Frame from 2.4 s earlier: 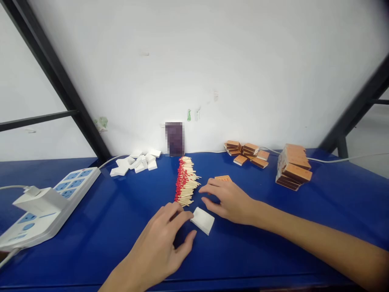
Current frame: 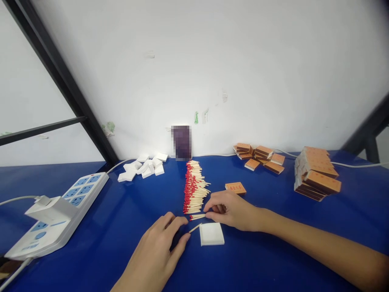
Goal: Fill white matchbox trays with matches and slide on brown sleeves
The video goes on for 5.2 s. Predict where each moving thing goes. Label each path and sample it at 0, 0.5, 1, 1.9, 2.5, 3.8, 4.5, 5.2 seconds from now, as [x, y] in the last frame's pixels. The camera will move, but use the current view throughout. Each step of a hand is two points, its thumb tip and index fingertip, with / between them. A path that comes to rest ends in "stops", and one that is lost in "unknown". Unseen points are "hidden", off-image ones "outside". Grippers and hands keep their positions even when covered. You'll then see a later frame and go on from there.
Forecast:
white matchbox tray: [211, 234] [211, 234] [211, 234] [212, 236] [214, 245] [219, 264] stops
left hand: [185, 231]/[191, 223] [187, 228]/[188, 230] [188, 213]/[183, 220] [181, 214]/[175, 225] [188, 218]/[187, 223] [181, 216]/[185, 220] [191, 230]/[189, 231] [190, 218]/[191, 219]
right hand: [206, 215]/[206, 216] [205, 215]/[207, 220] [206, 216]/[207, 218] [217, 260]/[212, 232] [215, 244]/[199, 227] [204, 221]/[202, 222] [207, 222]/[207, 225] [204, 225]/[205, 220]

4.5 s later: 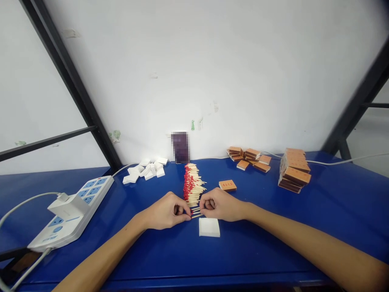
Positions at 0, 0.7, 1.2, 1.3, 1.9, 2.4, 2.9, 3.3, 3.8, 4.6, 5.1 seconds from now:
left hand: [191, 219]/[189, 222] [189, 210]/[190, 212] [182, 204]/[186, 204] [183, 204]/[186, 205] [185, 207]/[188, 205] [187, 212]/[187, 210] [187, 212]/[188, 211] [186, 212]/[188, 211] [188, 214]/[189, 215] [189, 213]/[186, 213] [186, 209]/[181, 208]
right hand: [205, 214]/[204, 216] [201, 215]/[202, 212] [202, 221]/[202, 213] [202, 223]/[202, 213] [205, 206]/[202, 205] [201, 217]/[201, 213] [203, 218]/[203, 216] [202, 212]/[202, 209] [202, 213]/[203, 212] [205, 203]/[200, 203] [210, 185]/[207, 183]

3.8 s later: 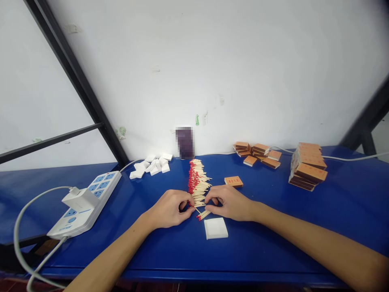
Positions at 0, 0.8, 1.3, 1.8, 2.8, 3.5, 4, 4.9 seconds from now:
left hand: [193, 209]/[193, 209] [194, 207]/[191, 207] [191, 204]/[186, 203] [190, 208]/[192, 205] [192, 213]/[192, 210] stops
right hand: [207, 209]/[208, 207] [210, 199]/[205, 198] [215, 180]/[212, 178] [213, 211]/[210, 211] [212, 219]/[208, 217] [211, 218]/[208, 216] [211, 217]/[208, 217] [210, 218]/[211, 218]

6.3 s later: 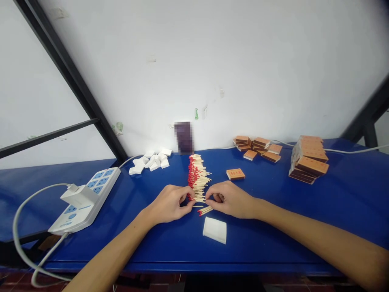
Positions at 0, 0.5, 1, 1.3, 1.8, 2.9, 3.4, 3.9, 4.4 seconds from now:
left hand: [191, 202]/[193, 202] [191, 201]/[193, 200] [192, 201]/[194, 200] [191, 203]/[194, 202] [191, 207]/[192, 205] [195, 206]/[199, 207] [190, 205]/[198, 208] [191, 206]/[198, 209] [191, 210]/[196, 210]
right hand: [209, 202]/[208, 204] [207, 202]/[208, 204] [207, 200]/[208, 204] [208, 201]/[208, 205] [211, 202]/[212, 207] [214, 204]/[213, 208] [212, 203]/[213, 207] [212, 205]/[213, 210] [213, 209]/[214, 214]

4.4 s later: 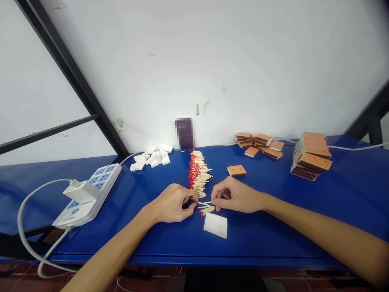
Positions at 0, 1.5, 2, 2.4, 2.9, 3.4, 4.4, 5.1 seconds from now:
left hand: [192, 206]/[197, 206] [190, 202]/[198, 202] [190, 203]/[198, 205] [191, 205]/[201, 203] [190, 207]/[200, 206] [190, 208]/[203, 204] [193, 197]/[195, 199] [193, 195]/[193, 192]
right hand: [214, 204]/[215, 210] [212, 199]/[211, 203] [212, 198]/[211, 202] [211, 198]/[210, 202] [210, 200]/[209, 204] [212, 201]/[208, 205] [206, 197]/[206, 196] [207, 193]/[207, 195]

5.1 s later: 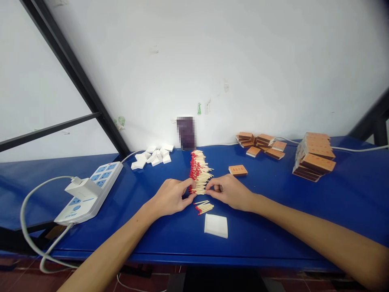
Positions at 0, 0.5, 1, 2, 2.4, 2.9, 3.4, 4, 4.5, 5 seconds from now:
white matchbox tray: [216, 225] [216, 225] [216, 225] [216, 225] [216, 226] [217, 220] [210, 217] [210, 217] [210, 217] [212, 207]
small bunch of red-tipped matches: [205, 208] [205, 208] [205, 208] [203, 207] [204, 207] [203, 205] [204, 201] [204, 200] [204, 200] [201, 198]
left hand: [194, 194]/[193, 191] [193, 194]/[194, 195] [194, 194]/[196, 196] [196, 210]/[198, 205] [202, 214]/[200, 204] [200, 210]/[200, 206] [198, 203]/[199, 205] stops
right hand: [208, 192]/[207, 195] [211, 197]/[210, 198] [209, 200]/[209, 202] [209, 206]/[206, 201] [222, 236]/[215, 205] [226, 238]/[218, 211] [210, 208]/[210, 201] [209, 206]/[209, 202] stops

